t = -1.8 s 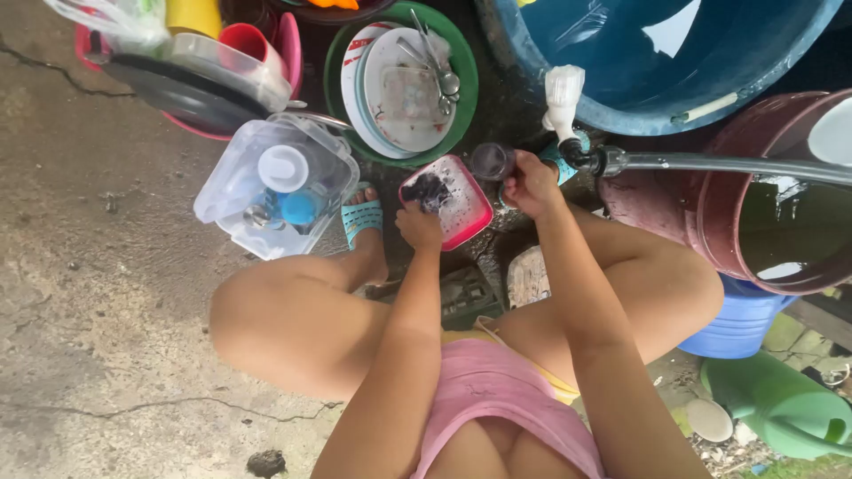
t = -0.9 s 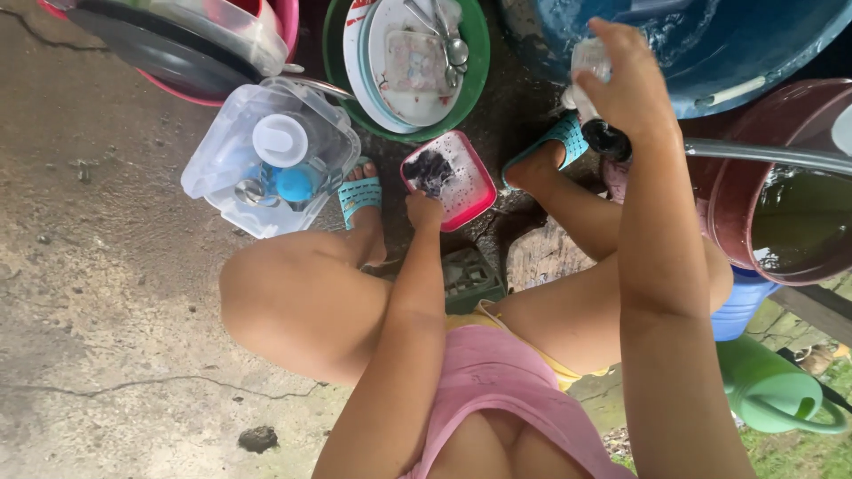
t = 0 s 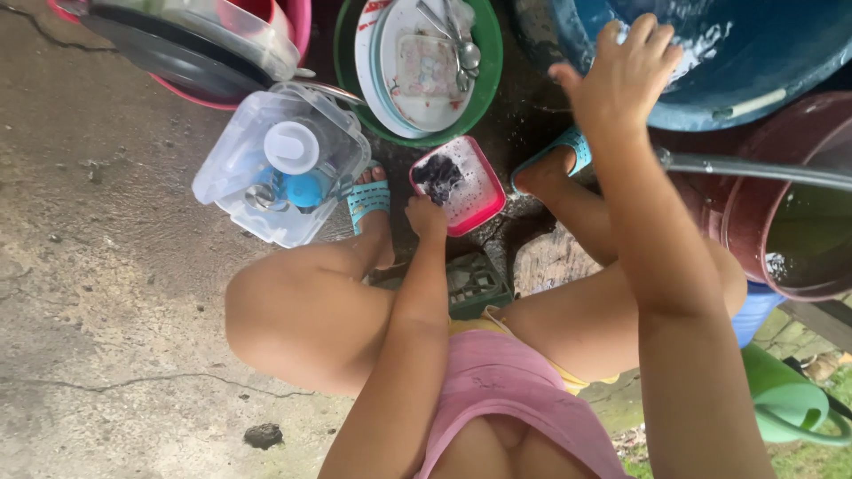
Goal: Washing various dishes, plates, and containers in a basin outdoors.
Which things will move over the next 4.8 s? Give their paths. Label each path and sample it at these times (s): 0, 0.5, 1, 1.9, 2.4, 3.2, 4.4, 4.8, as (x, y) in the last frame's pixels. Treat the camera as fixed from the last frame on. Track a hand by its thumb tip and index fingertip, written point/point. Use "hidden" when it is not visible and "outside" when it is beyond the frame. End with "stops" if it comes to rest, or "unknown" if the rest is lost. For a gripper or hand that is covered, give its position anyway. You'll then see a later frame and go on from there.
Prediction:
translucent grey plastic cup: (622, 46) (640, 29) stops
white plate with red flowers: (425, 64) (427, 117) (425, 108) (365, 72) (386, 106) (369, 119) (414, 100) (421, 141)
dark scrubbing cloth: (437, 176) (443, 208) (439, 225) (450, 205) (450, 205) (433, 219) (383, 219) (395, 131)
pink square soap container: (458, 185) (458, 185) (458, 185) (465, 206) (453, 215) (473, 234) stops
left hand: (435, 200)/(429, 196) (405, 153)/(376, 135) (401, 129)/(391, 108) (331, 115)/(307, 98) (345, 151)/(328, 138) (326, 155)/(316, 138) (338, 154)/(349, 122) (362, 170)/(358, 141)
right hand: (552, 71)/(619, 46) (438, 245)/(423, 228) (444, 224)/(432, 219) (495, 191)/(501, 174) (488, 208)/(479, 198) (435, 245)/(432, 243) (418, 233)/(394, 198) (386, 130)/(377, 91)

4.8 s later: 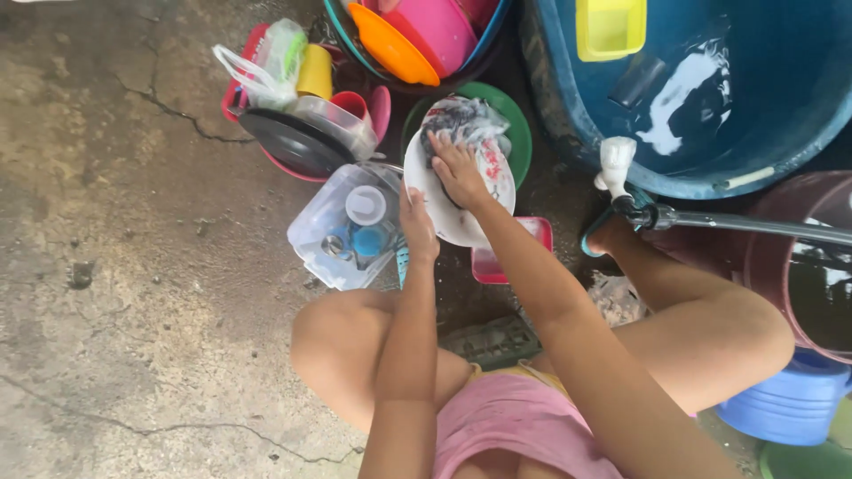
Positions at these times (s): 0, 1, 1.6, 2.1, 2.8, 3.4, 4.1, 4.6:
white plate with red flowers: (459, 186) (448, 169) (440, 166) (437, 153) (429, 148) (452, 158) (431, 162) (423, 160)
dark scrubbing cloth: (446, 144) (422, 154) (409, 163) (435, 191) (445, 193) (431, 189) (419, 132) (429, 191)
left hand: (414, 188)/(412, 169) (403, 182)/(398, 164) (395, 175)/(393, 159) (393, 173)/(387, 157) (397, 175)/(379, 157) (400, 174)/(396, 152) (402, 171)/(389, 154) (384, 176)/(371, 162)
right hand: (435, 159)/(430, 132) (417, 200)/(408, 176) (420, 212)/(408, 185) (447, 235)/(435, 213) (451, 230)/(441, 216) (452, 238)/(429, 214) (419, 158)/(418, 131) (431, 239)/(422, 210)

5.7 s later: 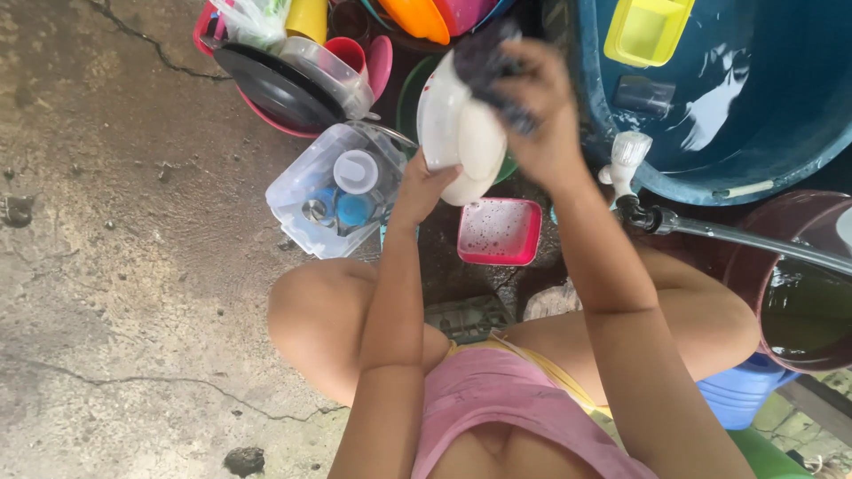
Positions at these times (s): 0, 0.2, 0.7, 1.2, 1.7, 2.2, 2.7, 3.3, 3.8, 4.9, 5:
white plate with red flowers: (461, 126) (458, 110) (442, 115) (411, 94) (400, 92) (464, 136) (490, 122) (496, 121) (481, 108) (456, 127) (466, 128)
dark scrubbing cloth: (490, 69) (438, 128) (419, 110) (444, 130) (454, 126) (517, 64) (464, 155) (455, 169) (492, 145) (459, 177) (446, 165)
left hand: (460, 169)/(451, 143) (453, 172)/(439, 140) (435, 166)/(430, 168) (420, 145)/(419, 137) (410, 137)/(405, 121) (434, 166)/(430, 145) (456, 177)/(457, 160) (474, 201)/(469, 178) (485, 160)/(477, 143) (418, 135)/(418, 114) (428, 135)/(420, 111)
right hand: (487, 114)/(493, 89) (414, 190)/(409, 148) (432, 150)/(423, 114) (433, 159)/(434, 150) (440, 161)/(449, 141) (523, 62)/(518, 69) (452, 210)/(450, 192) (455, 183)/(453, 175) (508, 122)/(481, 130) (455, 184)/(461, 169) (446, 180)/(444, 148)

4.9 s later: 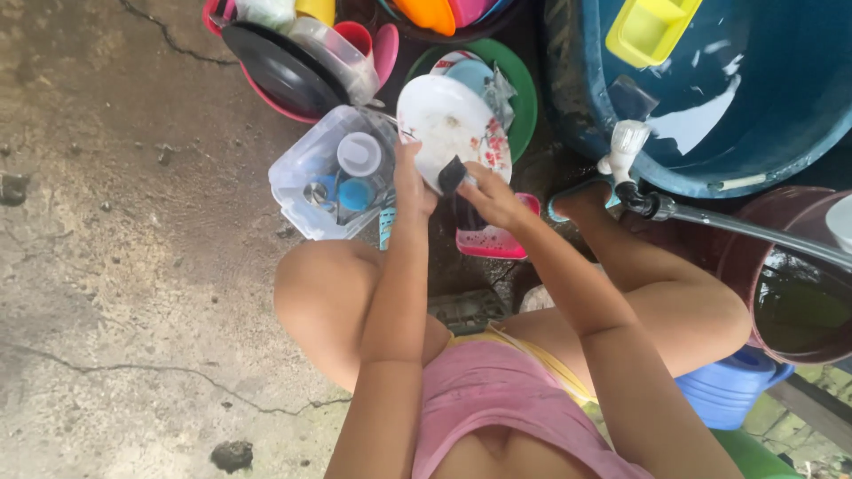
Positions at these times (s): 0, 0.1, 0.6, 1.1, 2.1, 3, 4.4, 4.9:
white plate with red flowers: (454, 134) (464, 136) (472, 148) (473, 146) (474, 149) (465, 143) (480, 132) (470, 128)
dark scrubbing cloth: (457, 184) (444, 172) (453, 135) (448, 129) (461, 134) (452, 137) (510, 102) (488, 173)
left hand: (416, 142)/(417, 121) (427, 143)/(419, 118) (429, 145)/(427, 125) (428, 146)/(423, 124) (435, 151)/(429, 127) (418, 148)/(417, 128) (448, 125)/(436, 97) (448, 119)/(433, 92)
right hand: (452, 191)/(459, 176) (443, 187)/(441, 155) (443, 148)/(452, 126) (441, 148)/(443, 126) (454, 139)/(455, 121) (434, 157)/(428, 142) (498, 135)/(497, 109) (494, 215)/(490, 199)

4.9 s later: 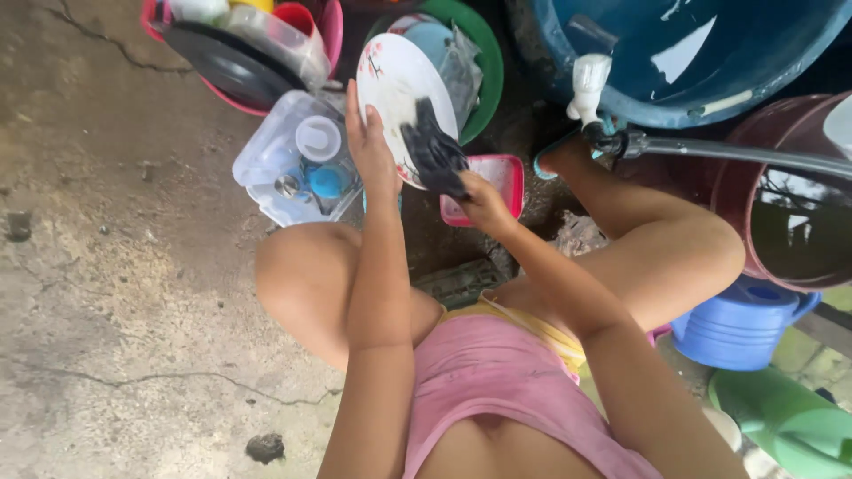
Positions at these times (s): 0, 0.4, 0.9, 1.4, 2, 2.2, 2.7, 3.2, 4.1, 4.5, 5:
white plate with red flowers: (407, 110) (447, 14) (575, 9) outside outside outside hidden hidden hidden hidden hidden
dark scrubbing cloth: (434, 153) (475, 158) (476, 178) (477, 193) (455, 216) (455, 203) (429, 143) (401, 118) (436, 103) (474, 69) (397, 103)
clear rectangular printed lid: hidden hidden hidden (447, 105) (436, 106) (438, 101) (425, 104) (414, 107) (417, 119) (436, 117) (405, 82)
left hand: (370, 106)/(353, 80) (426, 20)/outside outside (420, 122)/(415, 109) (419, 125)/(413, 111) (426, 133)/(431, 120) (405, 131)/(394, 100) (382, 130)/(392, 114) (370, 114)/(386, 105) (405, 121)/(417, 118) (391, 122)/(388, 89)
right hand: (447, 195)/(440, 180) (473, 165)/(479, 150) (488, 159)/(486, 144) (482, 186)/(490, 182) (455, 230)/(449, 223) (465, 208)/(457, 198) (450, 171)/(442, 160) (405, 147)/(403, 134) (453, 137)/(452, 121) (454, 100)/(473, 77) (380, 156)/(385, 127)

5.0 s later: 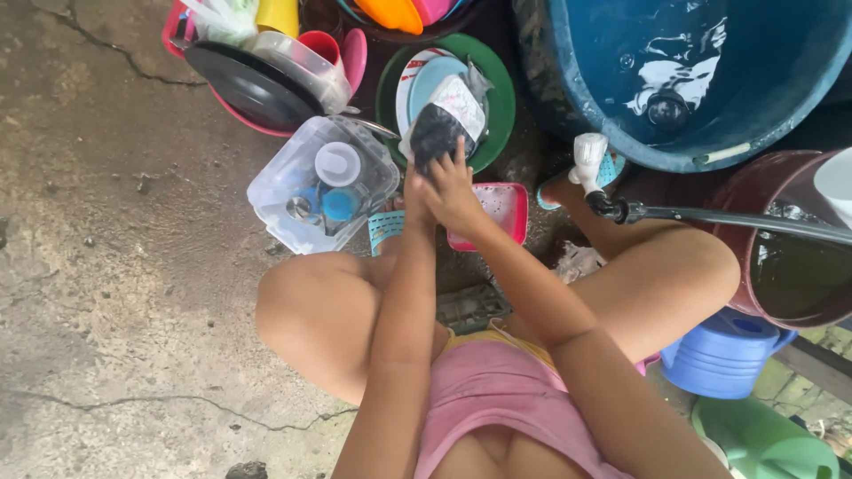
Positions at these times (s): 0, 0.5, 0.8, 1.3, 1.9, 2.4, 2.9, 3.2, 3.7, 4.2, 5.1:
dark scrubbing cloth: (435, 137) (462, 124) (512, 118) (477, 181) (491, 190) (485, 206) (448, 128) (438, 84) (439, 78) (395, 99) (498, 225)
clear rectangular printed lid: (447, 120) (453, 114) (459, 130) (467, 113) (604, 66) (596, 49) stops
light blue plate: (437, 85) (437, 85) (437, 85) (437, 85) (437, 85) (437, 112) (440, 97) (431, 120) (432, 135) (436, 133) (412, 131)
left hand: (429, 157)/(426, 122) (432, 145)/(447, 137) (434, 140)/(443, 127) (430, 134)/(441, 133) (623, 84)/(592, 51) (426, 122)/(409, 118) (422, 115)/(406, 95) (408, 138)/(401, 119) (404, 146)/(398, 131) (391, 142)/(395, 139) (387, 141)/(380, 131)
right hand: (413, 188)/(421, 159) (446, 156)/(454, 141) (495, 102)/(494, 102) (481, 167)/(472, 172) (498, 180)/(501, 188) (490, 190)/(486, 193) (453, 158)/(453, 141) (428, 113)/(447, 88) (425, 105)/(429, 104) (409, 118)/(422, 110) (492, 215)/(497, 210)

